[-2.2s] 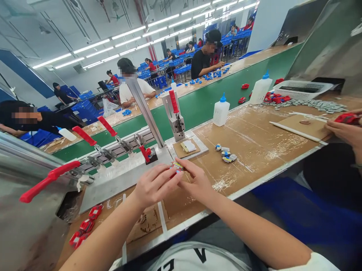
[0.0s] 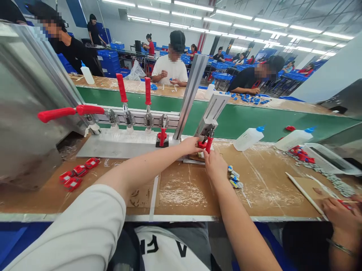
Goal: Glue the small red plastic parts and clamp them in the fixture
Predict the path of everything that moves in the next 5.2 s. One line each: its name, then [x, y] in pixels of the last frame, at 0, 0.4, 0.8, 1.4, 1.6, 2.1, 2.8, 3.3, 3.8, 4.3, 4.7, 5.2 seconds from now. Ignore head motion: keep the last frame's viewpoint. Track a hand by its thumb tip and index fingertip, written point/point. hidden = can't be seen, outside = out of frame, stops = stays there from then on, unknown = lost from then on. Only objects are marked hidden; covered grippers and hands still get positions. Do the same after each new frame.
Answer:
red plastic shell: hidden hidden [93, 162] [140, 166] stops
thin wooden glue stick: hidden hidden hidden [143, 175] [145, 162] [145, 161] [138, 176] [135, 187] [146, 164] [146, 165] [149, 164] [145, 167]
left hand: [203, 151]/[202, 143] [103, 160]/[101, 154] [97, 166]/[92, 166] [142, 172]/[142, 164] stops
right hand: [206, 150]/[208, 154] [156, 174]/[165, 180] [137, 185]/[145, 190] [145, 169]/[154, 175] [149, 158]/[155, 166] [148, 157]/[153, 166] [142, 170]/[150, 177] [133, 188]/[144, 191] [148, 158]/[154, 168] [148, 160]/[154, 168] [153, 160]/[157, 167] [148, 162]/[154, 171]

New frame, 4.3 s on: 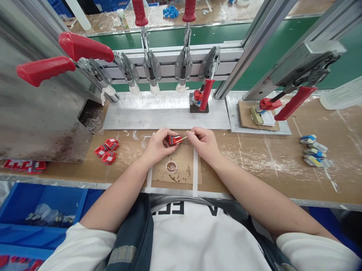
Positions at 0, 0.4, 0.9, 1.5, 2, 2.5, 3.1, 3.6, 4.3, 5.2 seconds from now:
red plastic shell: [174, 139] [174, 140] [174, 139] [169, 126] [170, 128] [208, 157] [205, 181] [203, 166] [212, 168] [193, 119]
grey, blue and yellow plastic insert: [308, 139] [308, 139] [308, 139] [308, 139] [325, 128] [281, 144] [232, 183] [216, 156] hidden [203, 123]
left hand: [177, 146]/[178, 138] [177, 146]/[178, 138] [178, 146]/[177, 137] [174, 131]/[168, 121] [175, 135]/[165, 119] [215, 171]/[204, 145] [212, 164]/[217, 188] [202, 148]/[208, 165] [208, 161]/[215, 158] [202, 126]/[196, 113]
right hand: [186, 132]/[194, 142] [191, 132]/[197, 141] [188, 136]/[197, 147] [264, 134]/[263, 137] [313, 131]/[314, 122] [297, 148]/[275, 128] [237, 197]/[213, 173] [213, 170]/[210, 145] [203, 166]/[201, 148] [210, 113]/[200, 118]

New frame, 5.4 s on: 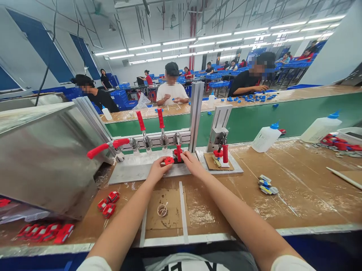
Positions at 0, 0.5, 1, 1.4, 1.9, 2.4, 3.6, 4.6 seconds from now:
red plastic shell: [168, 161] [179, 160] [177, 155] [178, 152] [179, 153] [179, 152] [182, 153] [178, 154]
red plastic shell: hidden hidden hidden hidden hidden hidden [116, 197] [143, 184]
red plastic part with grey-blue insert: [176, 153] [179, 152] hidden hidden hidden hidden hidden [193, 147]
red toggle clamp handle: [179, 154] [181, 149] [179, 141] [179, 139] [182, 147] [180, 152] stops
left hand: [174, 165]/[171, 159] [182, 165]/[181, 157] [180, 158]/[179, 151] [181, 155]/[179, 149] [182, 155]/[181, 150] [181, 155]/[181, 150] [182, 158]/[181, 150] [145, 188]/[145, 178]
right hand: [182, 154]/[183, 160] [182, 155]/[182, 149] [179, 140]/[177, 138] [178, 138]/[177, 137] [181, 146]/[181, 147] [181, 161]/[182, 163] [179, 163]/[181, 166] [163, 208]/[171, 209]

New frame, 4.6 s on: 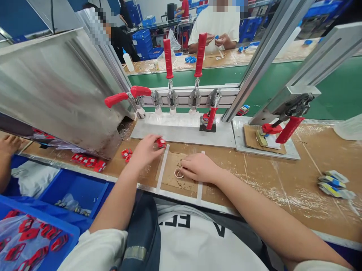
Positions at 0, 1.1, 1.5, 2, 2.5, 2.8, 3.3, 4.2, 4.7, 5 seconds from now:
red plastic shell: [161, 143] [192, 146] [191, 144] [191, 143] [192, 143] [193, 144] [194, 145] [193, 144] stops
thin wooden glue stick: hidden [199, 141] [199, 143] [186, 167] [184, 169] [206, 140] [203, 141] stops
left hand: [163, 148]/[164, 138] [195, 153]/[198, 141] [195, 151]/[197, 139] [192, 150]/[197, 137] [192, 150]/[197, 136] [195, 152]/[197, 136] [195, 153]/[196, 137] [195, 151]/[195, 139] stops
right hand: [180, 169]/[188, 172] [204, 135]/[208, 145] [202, 138]/[208, 147] [188, 163]/[200, 167] [187, 165]/[199, 169] [212, 135]/[216, 145] [208, 136]/[215, 145] [207, 138]/[213, 147] stops

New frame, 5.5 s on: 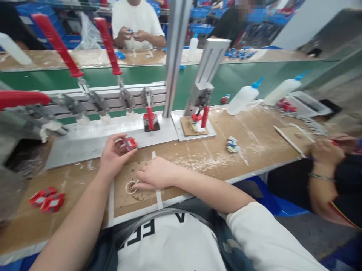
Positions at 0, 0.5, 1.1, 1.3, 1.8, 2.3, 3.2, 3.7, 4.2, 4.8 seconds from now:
red plastic part with grey-blue insert: [196, 117] [196, 117] [196, 117] [196, 117] [196, 117] [196, 117] [196, 117] [196, 117] [196, 117] [209, 118]
red plastic shell: [130, 144] [164, 162] [195, 167] [192, 167] [196, 170] [195, 181] [198, 172] [201, 165] [197, 139] [194, 116]
thin wooden glue stick: [135, 185] [176, 165] [220, 143] [233, 136] hidden hidden hidden hidden hidden hidden
grey, blue and yellow plastic insert: hidden [233, 144] [231, 153] [230, 156] [223, 156] [218, 169] [196, 165] hidden hidden hidden
red toggle press handle: [205, 116] [205, 116] [205, 116] [205, 116] [205, 116] [205, 116] [205, 116] [205, 116] [205, 116] [235, 75]
left hand: [139, 150]/[128, 137] [169, 170]/[160, 147] [200, 178]/[191, 159] [197, 178]/[188, 159] [201, 181]/[193, 161] [192, 171]/[197, 180] [193, 161]/[201, 170] [207, 177]/[213, 163] [204, 145]/[200, 138] [201, 121]/[195, 116]
right hand: [134, 187]/[146, 179] [237, 149]/[233, 149] [215, 153]/[207, 152] [234, 151]/[226, 147] [223, 159]/[217, 153] [214, 184]/[211, 164] [200, 180]/[194, 157] [198, 163]/[191, 140] unknown

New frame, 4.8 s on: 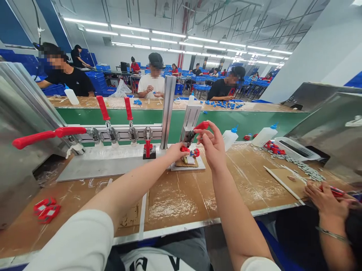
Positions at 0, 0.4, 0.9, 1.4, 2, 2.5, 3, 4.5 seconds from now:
red plastic part with grey-blue insert: [195, 153] [197, 150] [199, 147] [202, 143] stops
red plastic shell: hidden hidden hidden hidden hidden hidden [50, 211] [128, 185]
thin wooden glue stick: hidden hidden hidden hidden hidden hidden [211, 143] [133, 179]
red toggle press handle: [202, 126] [199, 141] [196, 146] [194, 149] [193, 151] [190, 153] stops
left hand: [190, 154]/[186, 150] [193, 152]/[188, 150] [195, 151]/[188, 150] [194, 152]/[188, 151] [186, 159]/[187, 150] [158, 154]/[161, 149] [59, 210]/[53, 209] [129, 190]/[129, 175]
right hand: [204, 134]/[206, 123] [203, 142]/[201, 143] [200, 154]/[195, 152] [195, 161]/[191, 161] [192, 163]/[189, 163] [206, 158]/[205, 153] [212, 143]/[213, 141] [137, 173]/[144, 181]

